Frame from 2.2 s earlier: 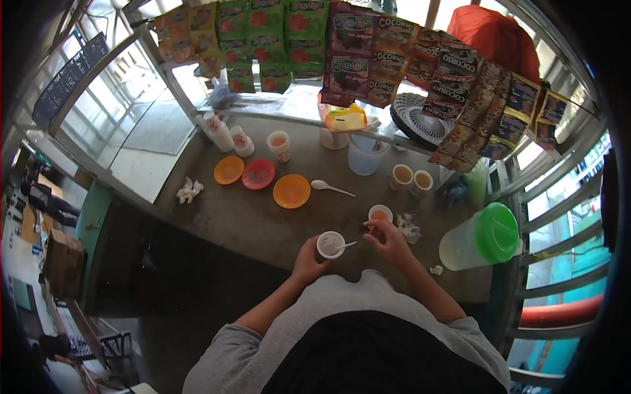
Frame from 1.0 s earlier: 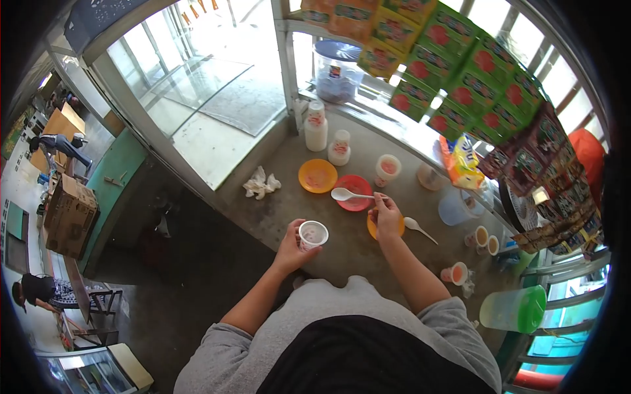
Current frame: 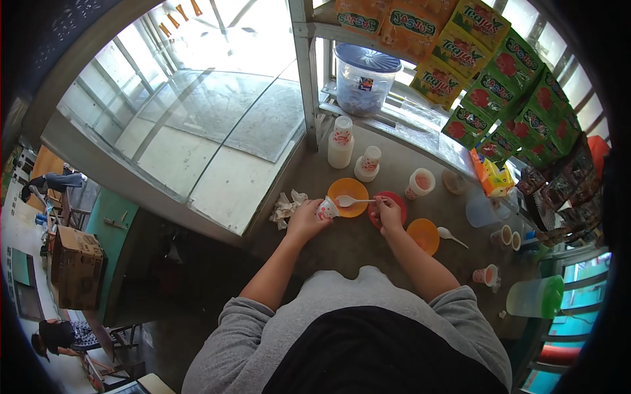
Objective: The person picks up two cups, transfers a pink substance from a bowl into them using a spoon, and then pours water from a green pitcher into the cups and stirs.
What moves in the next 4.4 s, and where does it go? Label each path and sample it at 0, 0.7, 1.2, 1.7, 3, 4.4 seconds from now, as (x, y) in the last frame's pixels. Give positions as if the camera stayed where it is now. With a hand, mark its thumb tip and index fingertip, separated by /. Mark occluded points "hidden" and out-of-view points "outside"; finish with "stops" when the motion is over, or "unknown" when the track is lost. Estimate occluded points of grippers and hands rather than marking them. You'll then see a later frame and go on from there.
white plastic mixing cup: (327, 209) (321, 214) (323, 213) (326, 217) (478, 311) (487, 310)
white plastic spoon: (356, 201) (369, 196) (358, 203) (341, 259) (543, 332) (552, 336)
pitcher with green lid: (536, 297) (536, 297) (536, 297) (536, 297) (536, 294) (526, 306)
left hand: (330, 222)/(321, 202) (324, 228)/(317, 204) (326, 226)/(319, 204) (332, 230)/(322, 206) (470, 317)/(473, 299) (475, 318)/(478, 301)
right hand: (377, 195)/(374, 198) (383, 184)/(383, 184) (374, 195)/(372, 198) (364, 221)/(363, 214) (555, 312)/(550, 305) (549, 304)/(547, 293)

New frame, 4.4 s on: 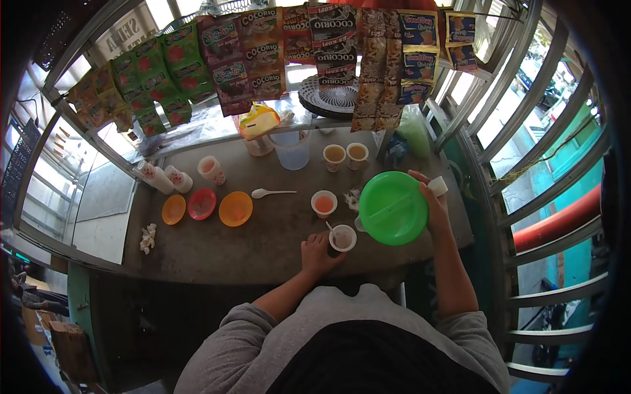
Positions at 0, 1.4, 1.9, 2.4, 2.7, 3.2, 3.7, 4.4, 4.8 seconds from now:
white plastic spoon: (330, 230) (330, 230) (330, 230) (330, 230) (343, 230) (348, 244) (341, 261) (356, 263) (350, 262)
pitcher with green lid: (394, 208) (402, 206) (435, 188) (443, 188) stops
right hand: (421, 184)/(411, 175) (431, 180)/(421, 170) (470, 173)/(461, 171) (427, 222)/(430, 221) (347, 219)/(350, 212) (354, 225)/(358, 222) (348, 228)/(350, 224) (350, 230)/(351, 227) (350, 232)/(351, 230)

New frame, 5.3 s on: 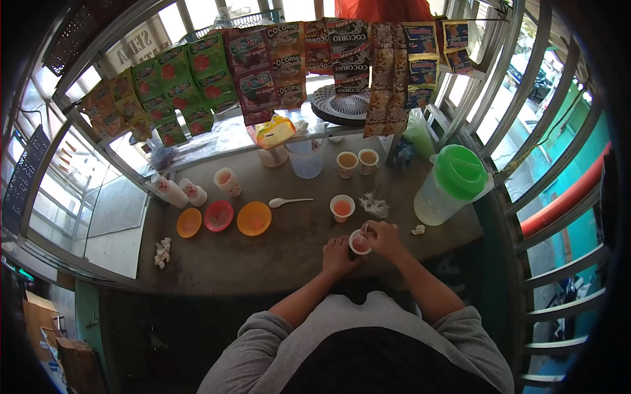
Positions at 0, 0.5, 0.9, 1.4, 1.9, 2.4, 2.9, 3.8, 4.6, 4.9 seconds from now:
white plastic mixing cup: (360, 243) (327, 243) (309, 243) (299, 218) (324, 208) (330, 202) (329, 201) (331, 198) (326, 201) (332, 199)
white plastic spoon: (364, 232) (324, 230) (291, 231) (292, 211) (333, 194) (343, 188) (351, 185) (349, 189) (364, 177) (351, 188)
left hand: (364, 258)/(352, 238) (334, 253)/(332, 231) (317, 254)/(313, 231) (312, 230)/(304, 208) (334, 221)/(325, 199) (338, 214)/(323, 194) (336, 212)/(320, 196) (334, 211)/(322, 193) (331, 214)/(317, 196) (334, 212)/(323, 193)
right hand: (363, 234)/(365, 232) (336, 233)/(337, 226) (312, 232)/(311, 230) (316, 213)/(317, 211) (358, 204)/(353, 200) (348, 192)/(345, 197) (365, 182)/(359, 187) (354, 192)/(348, 195) (375, 190)/(370, 188) (356, 197)/(351, 198)

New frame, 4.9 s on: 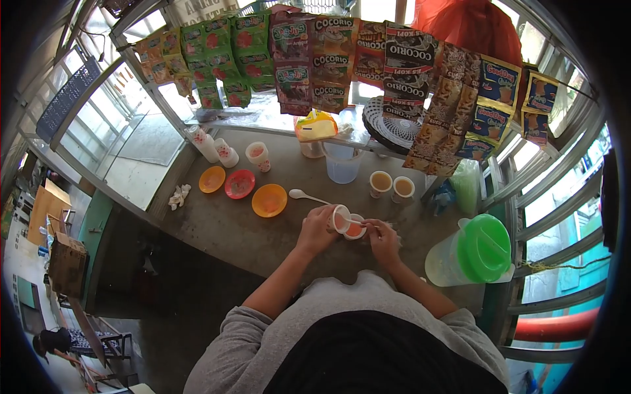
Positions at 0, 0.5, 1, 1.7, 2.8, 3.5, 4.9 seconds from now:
white plastic mixing cup: (339, 219) (334, 217) (333, 216) (338, 217) (341, 218) (328, 212) (323, 214)
white plastic spoon: (355, 222) (359, 223) (370, 218) (360, 221) (352, 222) (368, 222) (359, 210)
left hand: (340, 230)/(337, 207) (337, 229)/(333, 205) (335, 227)/(331, 204) (340, 229)/(336, 204) (341, 228)/(338, 204) (333, 223)/(326, 201) (328, 225)/(321, 203)
right hand: (368, 225)/(363, 223) (384, 221)/(377, 221) (391, 227)/(386, 223) (381, 219)/(373, 219) (364, 225)/(359, 223) (392, 224)/(384, 224) (388, 212)/(382, 209)

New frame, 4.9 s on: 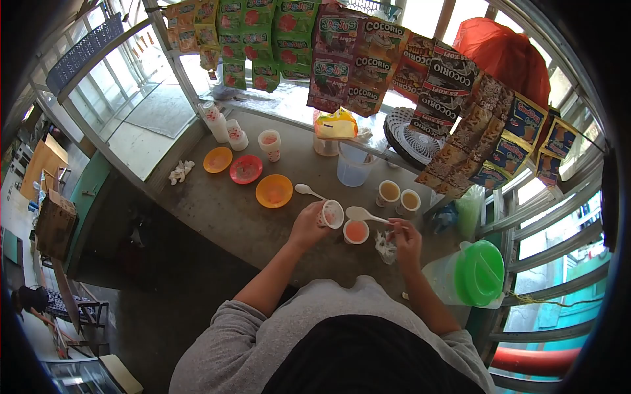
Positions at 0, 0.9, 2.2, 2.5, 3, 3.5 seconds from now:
white plastic mixing cup: (330, 215) (333, 216) (318, 227) stops
white plastic spoon: (368, 217) (366, 226) (333, 231) stops
plastic cup of pink drink: (356, 231) (356, 231) (356, 231) (354, 223) (359, 194) (354, 194)
left hand: (333, 226)/(329, 203) (341, 228)/(335, 207) (325, 240)/(315, 217) (318, 244)/(309, 223) (318, 243)/(311, 223) (311, 241)/(308, 233)
right hand: (395, 223)/(389, 219) (388, 228)/(381, 226) (351, 244)/(357, 207) (350, 232)/(348, 200) (356, 202)/(355, 174) (353, 194)/(358, 176)

